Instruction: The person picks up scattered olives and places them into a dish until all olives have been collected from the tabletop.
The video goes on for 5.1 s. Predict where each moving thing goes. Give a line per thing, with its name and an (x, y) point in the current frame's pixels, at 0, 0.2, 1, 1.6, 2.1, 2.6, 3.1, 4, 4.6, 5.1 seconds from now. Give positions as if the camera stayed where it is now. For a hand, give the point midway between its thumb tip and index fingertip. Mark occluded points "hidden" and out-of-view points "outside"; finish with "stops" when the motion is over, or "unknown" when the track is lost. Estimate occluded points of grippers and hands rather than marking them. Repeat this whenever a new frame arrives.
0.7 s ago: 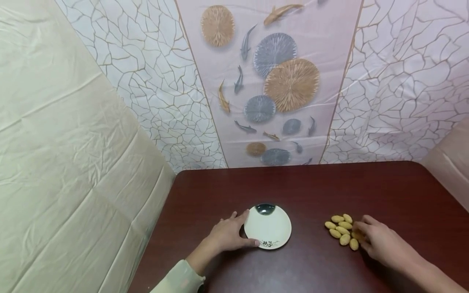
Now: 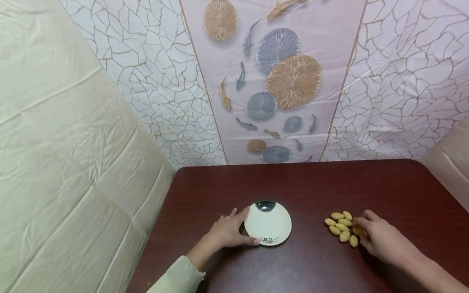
yellow-brown olive: (359, 231) (357, 229) (338, 226) (310, 221) (300, 222) (289, 223) (282, 225) (276, 226) (277, 231) (275, 230)
right hand: (357, 231) (353, 230) (330, 223) (310, 221) (300, 223) (290, 223) (285, 225) (280, 226) (280, 225) (292, 224)

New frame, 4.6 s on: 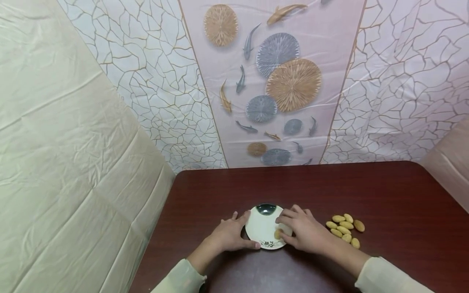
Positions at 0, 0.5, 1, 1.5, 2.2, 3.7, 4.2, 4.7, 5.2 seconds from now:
yellow olive: (336, 233) hidden hidden hidden (336, 232) (326, 229) (312, 224) (300, 222) (290, 222)
right hand: (281, 228) (293, 227) (305, 226) (320, 226) (331, 230) (324, 229) (312, 225) (299, 223) (291, 223)

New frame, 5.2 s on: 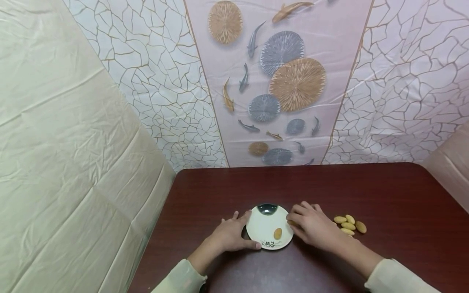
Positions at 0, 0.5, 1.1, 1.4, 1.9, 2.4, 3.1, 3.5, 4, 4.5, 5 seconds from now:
yellow olive: (292, 222) (283, 222) (274, 223) (270, 223) (268, 224) (268, 231) stops
right hand: (293, 223) (285, 223) (275, 222) (271, 222) (270, 223) (272, 224) (285, 223) (298, 223) (316, 225) (328, 225) (329, 225)

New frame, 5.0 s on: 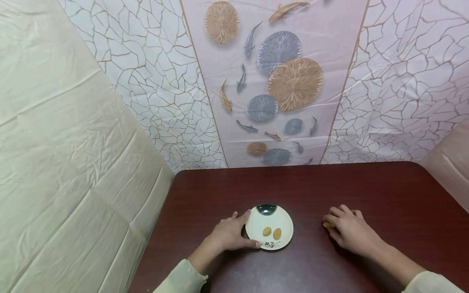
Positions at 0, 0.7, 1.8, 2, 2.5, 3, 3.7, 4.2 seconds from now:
yellow olive: (328, 225) (318, 222) (291, 221) (289, 222) (284, 223) (284, 226) stops
right hand: (328, 225) (318, 223) (292, 221) (290, 222) (287, 223) (287, 222) (307, 224) (320, 227)

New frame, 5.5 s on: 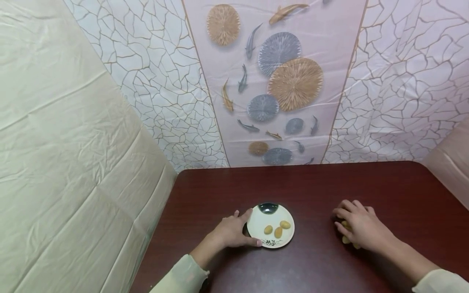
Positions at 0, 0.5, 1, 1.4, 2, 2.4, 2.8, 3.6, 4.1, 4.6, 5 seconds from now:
yellow olive: hidden (342, 216) (341, 217) (340, 218) (333, 218) (327, 218) (323, 219) (312, 220) (305, 221) (298, 222) (293, 222)
right hand: (336, 218) (339, 215) (338, 217) (337, 217) (329, 218) (325, 219) (321, 220) (310, 219) (304, 221) (298, 223) (293, 223)

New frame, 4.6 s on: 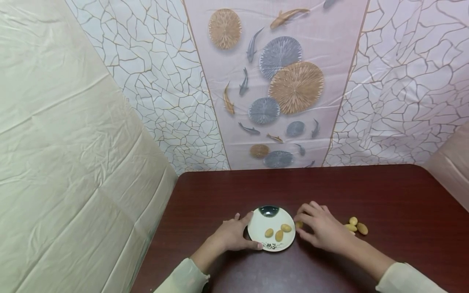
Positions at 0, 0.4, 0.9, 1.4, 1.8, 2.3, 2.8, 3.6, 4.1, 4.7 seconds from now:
yellow olive: (299, 225) (294, 225) (289, 224) (285, 224) (283, 224) (281, 224) (280, 225) (278, 223) stops
right hand: (299, 226) (294, 226) (290, 225) (285, 225) (282, 225) (281, 225) (279, 225) (277, 223) (278, 223) (288, 224)

